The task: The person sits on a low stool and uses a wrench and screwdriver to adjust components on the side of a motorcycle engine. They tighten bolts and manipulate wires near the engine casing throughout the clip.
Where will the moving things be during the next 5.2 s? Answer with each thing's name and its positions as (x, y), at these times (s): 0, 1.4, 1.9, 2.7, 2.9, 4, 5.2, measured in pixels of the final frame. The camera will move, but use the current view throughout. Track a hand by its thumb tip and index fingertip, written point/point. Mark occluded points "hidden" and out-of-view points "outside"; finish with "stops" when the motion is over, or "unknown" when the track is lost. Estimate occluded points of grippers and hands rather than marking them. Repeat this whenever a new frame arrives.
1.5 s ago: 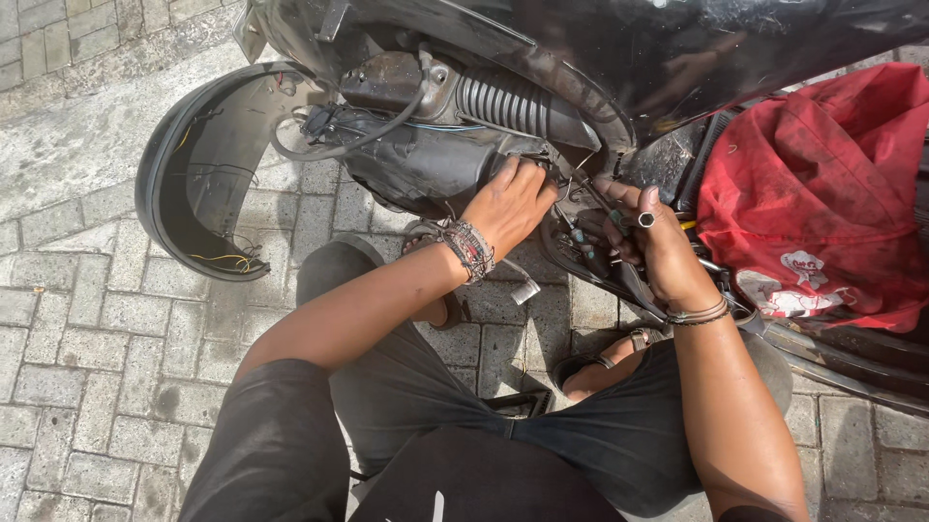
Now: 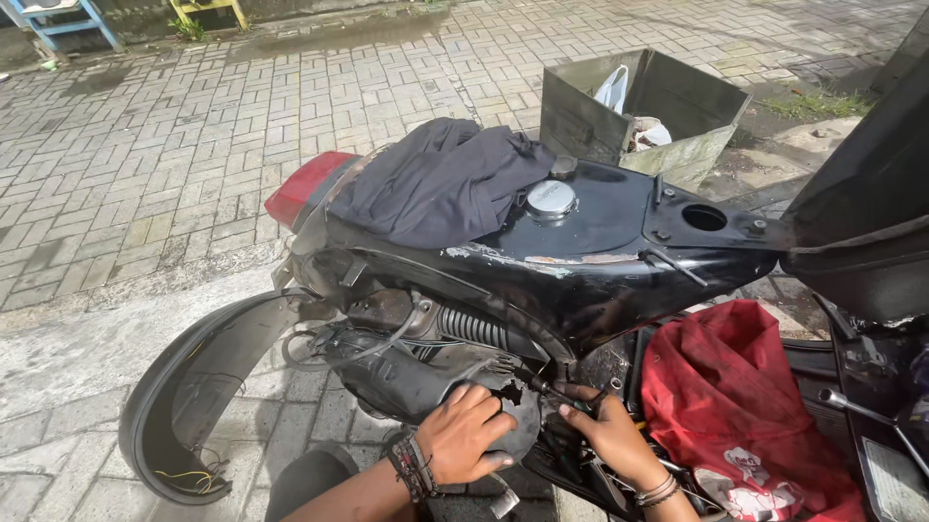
gray plastic engine shroud: (457, 389) (490, 480) (269, 391) (322, 464) outside stops
Y-shaped socket wrench: (588, 406) (618, 405) (553, 403) (532, 406) (527, 405) (552, 378) (547, 434)
left hand: (511, 461)/(504, 428) outside (281, 415)/(258, 412) (328, 487)/(325, 466) (357, 406)/(355, 401) (565, 356)/(562, 389) (551, 436)/(552, 422)
right hand: (562, 407)/(555, 387) (597, 404)/(589, 389) (542, 408)/(531, 397) (518, 409)/(510, 398) (515, 407)/(507, 398) (534, 421)/(536, 436) (554, 400)/(533, 425)

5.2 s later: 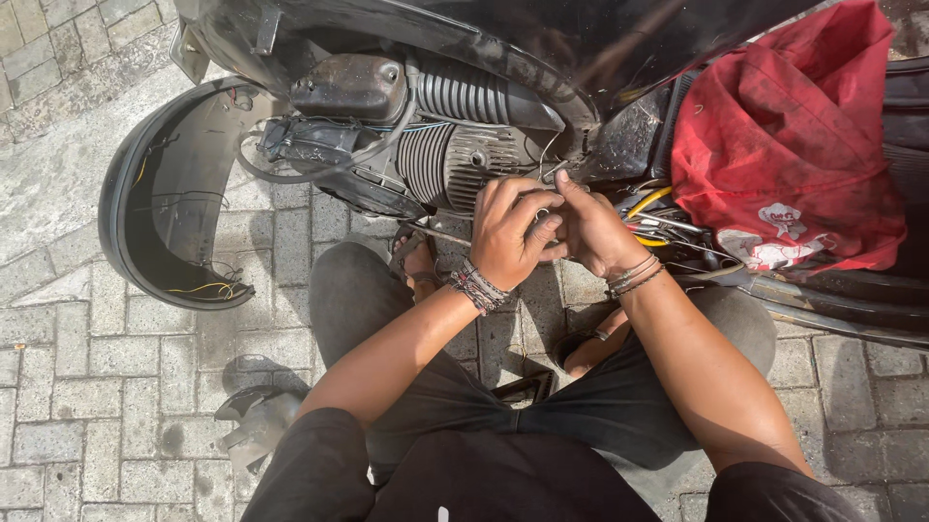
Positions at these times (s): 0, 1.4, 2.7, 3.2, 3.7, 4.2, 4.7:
Y-shaped socket wrench: (552, 215) (527, 201) (531, 196) (543, 207) (529, 213) (554, 203) (613, 209)
left hand: (558, 219)/(559, 201) (514, 202)/(509, 188) (516, 200)/(516, 184) (516, 204)/(519, 192) (522, 201)/(522, 192) (544, 207)/(545, 196) (527, 203)/(538, 183)
right hand: (559, 174)/(534, 205) (528, 212)/(532, 196) (540, 194)/(550, 182) (544, 217)/(540, 213) (549, 224)/(563, 256) (544, 226)/(558, 204) (605, 215)/(621, 212)

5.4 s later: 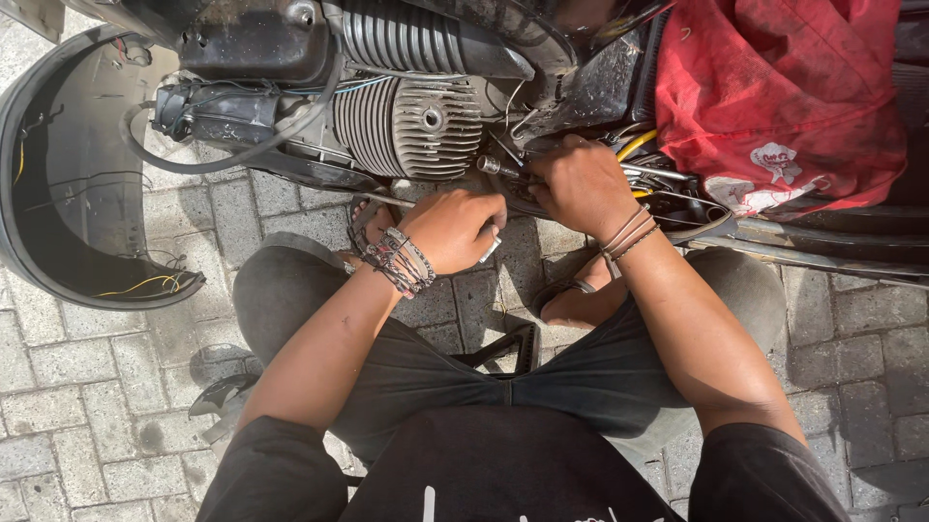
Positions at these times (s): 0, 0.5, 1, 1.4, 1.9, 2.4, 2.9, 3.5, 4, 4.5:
Y-shaped socket wrench: (534, 175) (529, 178) (533, 167) (527, 165) (534, 164) (542, 155) (531, 164) (521, 164) (550, 147) (627, 127)
left hand: (490, 228)/(493, 229) (486, 236)/(486, 226) (487, 229)/(484, 216) (489, 231)/(486, 207) (489, 235)/(486, 212) (492, 239)/(489, 215) (488, 239)/(486, 212) (490, 241)/(487, 216) (490, 240)/(488, 213) (491, 238)/(478, 224)
right hand: (534, 193)/(542, 185) (531, 192)/(536, 180) (535, 182)/(541, 172) (527, 182)/(535, 167) (536, 180)/(542, 168) (543, 171)/(549, 158) (533, 178)/(539, 163) (522, 177)/(528, 161) (547, 166)/(554, 154) (626, 128)/(630, 131)

